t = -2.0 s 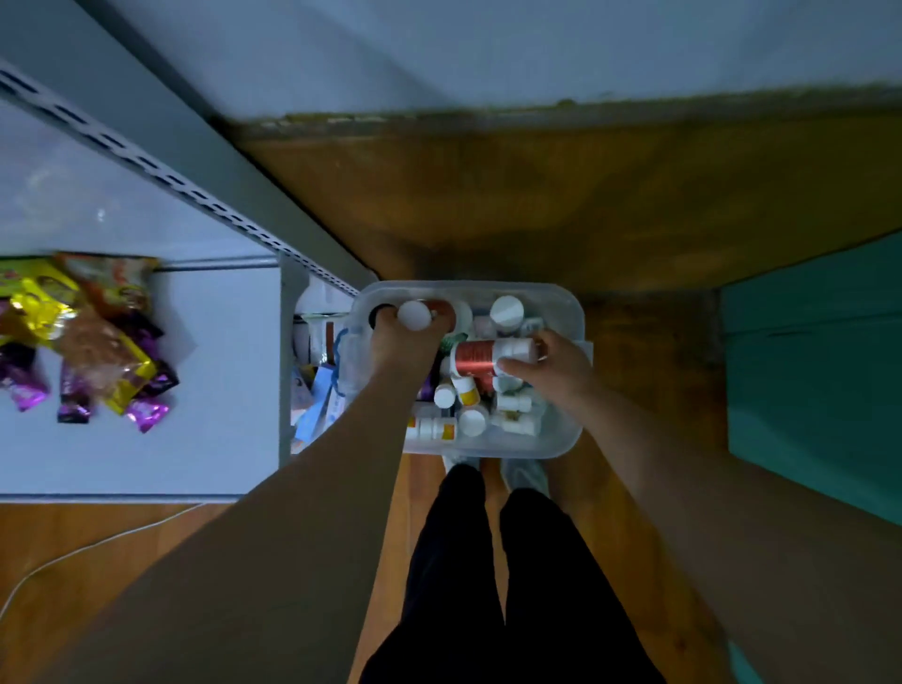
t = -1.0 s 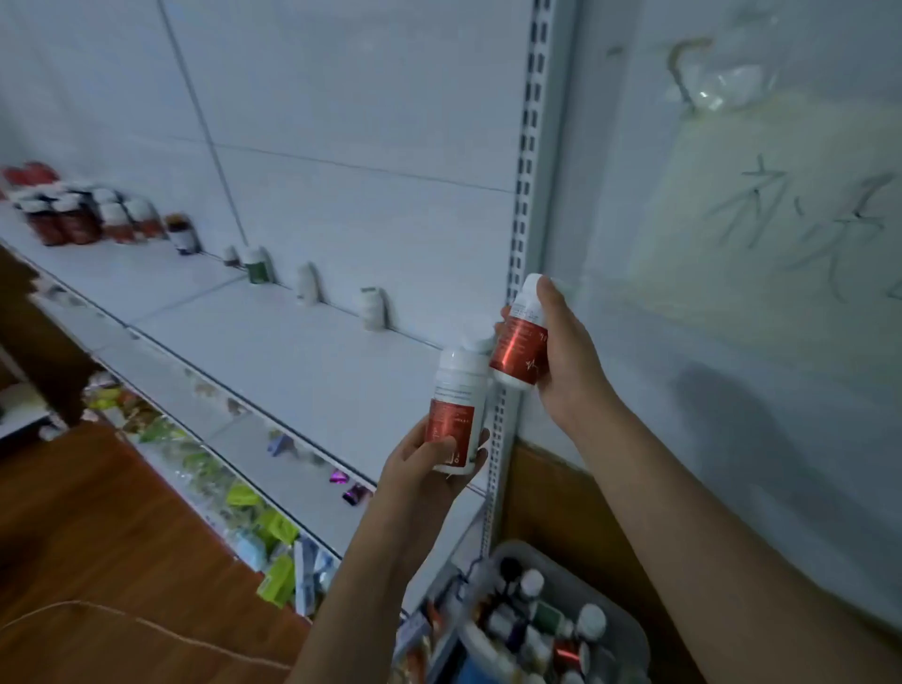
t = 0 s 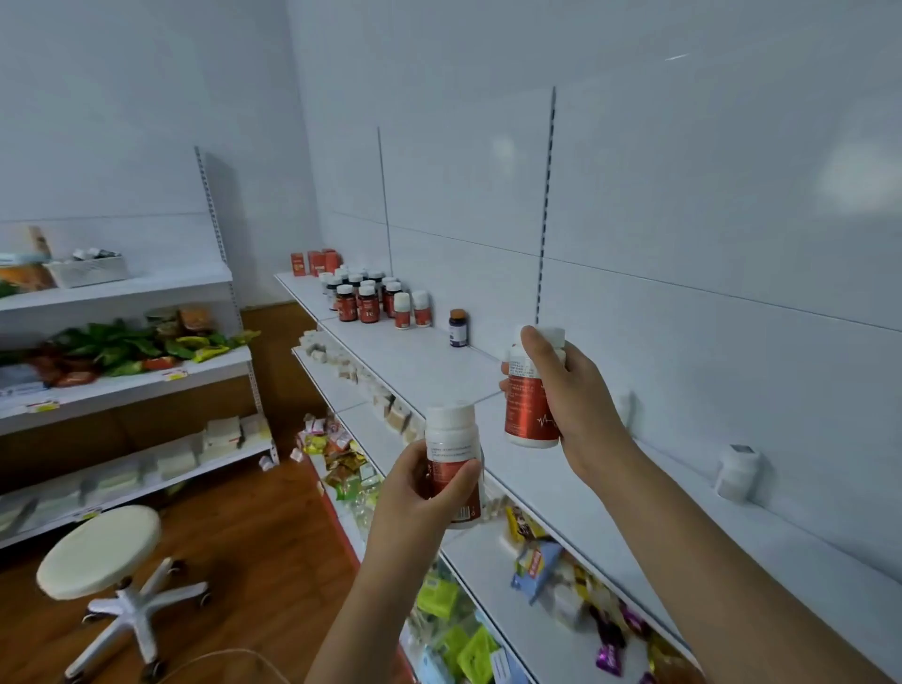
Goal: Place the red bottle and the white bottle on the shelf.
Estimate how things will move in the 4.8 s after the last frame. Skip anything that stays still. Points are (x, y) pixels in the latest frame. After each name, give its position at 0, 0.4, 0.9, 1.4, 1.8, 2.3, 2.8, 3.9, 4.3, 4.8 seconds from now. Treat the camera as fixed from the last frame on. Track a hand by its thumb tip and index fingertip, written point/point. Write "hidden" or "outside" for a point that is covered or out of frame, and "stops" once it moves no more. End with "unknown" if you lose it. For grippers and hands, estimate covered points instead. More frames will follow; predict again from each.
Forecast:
white bottle with red label: (454, 464) (392, 354) (360, 336) (340, 312) (371, 319) (391, 323) (397, 322) hidden hidden hidden
white bottle with red label: (534, 388) (461, 309) (407, 307) (385, 293) (404, 300) (422, 312) (414, 306) hidden hidden hidden
left hand: (478, 463)/(457, 436) (408, 354)/(387, 338) (372, 338)/(357, 326) (349, 317)/(343, 304) (373, 328)/(376, 313) (385, 331)/(391, 326) (369, 338)/(380, 339) (231, 570)/(265, 577) outside outside
right hand: (522, 329)/(515, 348) (450, 275)/(449, 287) (398, 287)/(404, 293) (385, 284)/(392, 286) (403, 299)/(414, 295) (415, 328)/(430, 330) (385, 333)/(413, 340) (201, 595)/(222, 662) outside unknown

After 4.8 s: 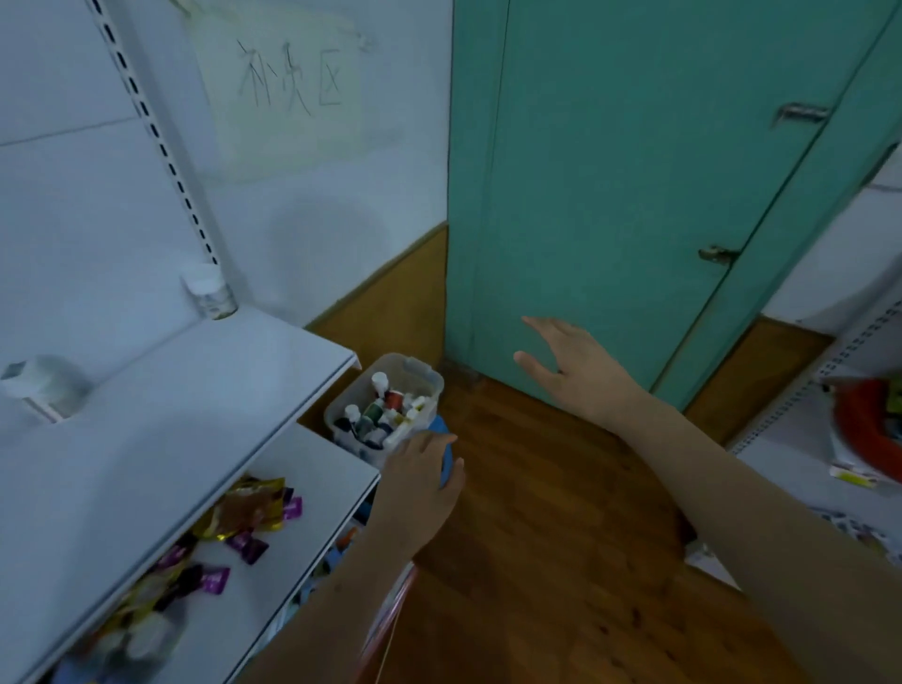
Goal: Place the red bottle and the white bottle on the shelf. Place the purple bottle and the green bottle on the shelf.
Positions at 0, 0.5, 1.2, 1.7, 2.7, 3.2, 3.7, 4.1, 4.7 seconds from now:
white bottle with red label: hidden (395, 402) (395, 402) (395, 402) (393, 393) (390, 397) (416, 326) (491, 343) (438, 474)
white bottle with red label: (381, 384) (381, 384) (381, 384) (381, 384) (385, 379) (385, 360) (397, 291) (437, 290) (307, 426)
left hand: (460, 455)/(453, 432) (461, 353)/(451, 352) (397, 382)/(387, 389) (399, 385)/(400, 393) (390, 399)/(392, 392) (386, 396)/(398, 405) (422, 324)/(407, 343) (472, 342)/(458, 366) (394, 507)/(382, 509)
right hand: (515, 352)/(526, 314) (479, 259)/(479, 243) (408, 293)/(403, 288) (397, 338)/(382, 338) (392, 378)/(372, 382) (394, 366)/(375, 365) (382, 293)/(382, 307) (428, 278)/(410, 304) (266, 407)/(261, 465)

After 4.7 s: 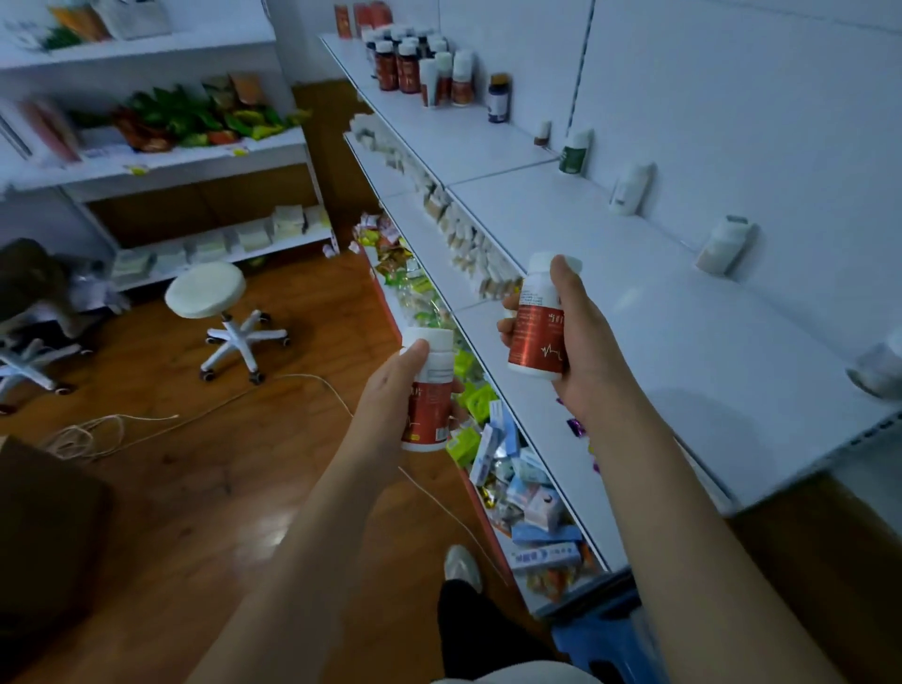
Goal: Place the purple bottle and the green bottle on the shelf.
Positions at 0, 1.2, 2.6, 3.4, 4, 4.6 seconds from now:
white bottle with red label: (427, 389) (305, 107) (412, 70) (398, 56) hidden hidden
white bottle with red label: (543, 316) (356, 92) (439, 68) (421, 57) hidden hidden
left hand: (427, 345)/(450, 365) (317, 92)/(334, 116) (414, 103)/(424, 91) (368, 133)/(384, 126) (265, 246)/(293, 252) (311, 360)/(354, 395)
right hand: (549, 262)/(520, 282) (361, 69)/(375, 96) (440, 103)/(463, 113) (401, 96)/(424, 103) (242, 197)/(248, 225) (300, 345)/(302, 410)

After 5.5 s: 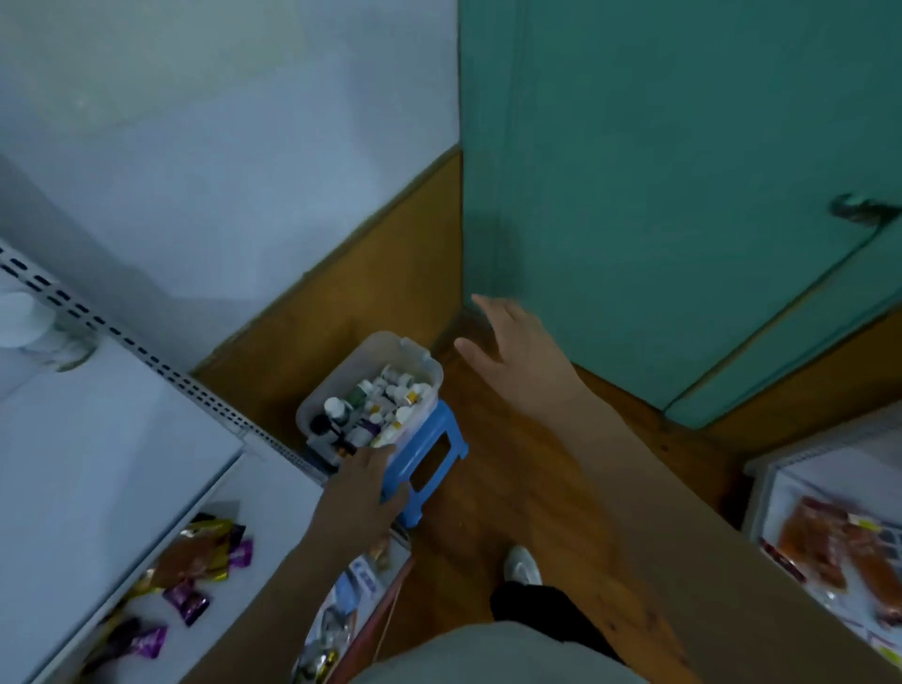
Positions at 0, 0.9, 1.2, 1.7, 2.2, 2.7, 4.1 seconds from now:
purple bottle with orange cap: (323, 426) (323, 426) (323, 426) (326, 425) (330, 424) (353, 402) hidden
purple bottle with orange cap: hidden (354, 427) (354, 427) (360, 439) (372, 418) (376, 369) hidden
left hand: (410, 480)/(393, 444) (336, 412)/(321, 421) (334, 422)/(325, 430) (329, 433)/(316, 416) (330, 440)/(320, 425) (359, 408)/(360, 408) unknown
right hand: (459, 337)/(479, 294) (366, 340)/(360, 328) (372, 402)/(364, 398) (367, 437)/(353, 434) (378, 416)/(373, 409) (371, 370)/(377, 366) unknown

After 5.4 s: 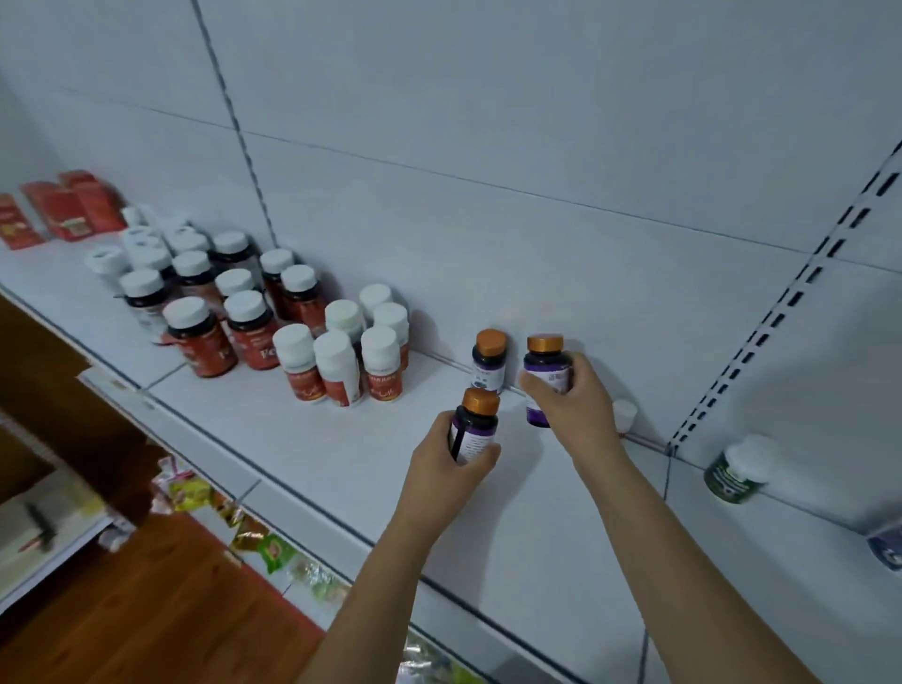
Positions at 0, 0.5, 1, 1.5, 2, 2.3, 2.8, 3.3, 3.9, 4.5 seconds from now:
purple bottle with orange cap: (474, 429) (475, 398) stops
purple bottle with orange cap: (545, 379) (529, 381) stops
left hand: (495, 445)/(477, 419) (491, 423)/(462, 394) (474, 442)/(456, 418) outside/(775, 677) unknown
right hand: (521, 373)/(540, 360) (512, 402)/(538, 406) (537, 430)/(556, 417) outside unknown

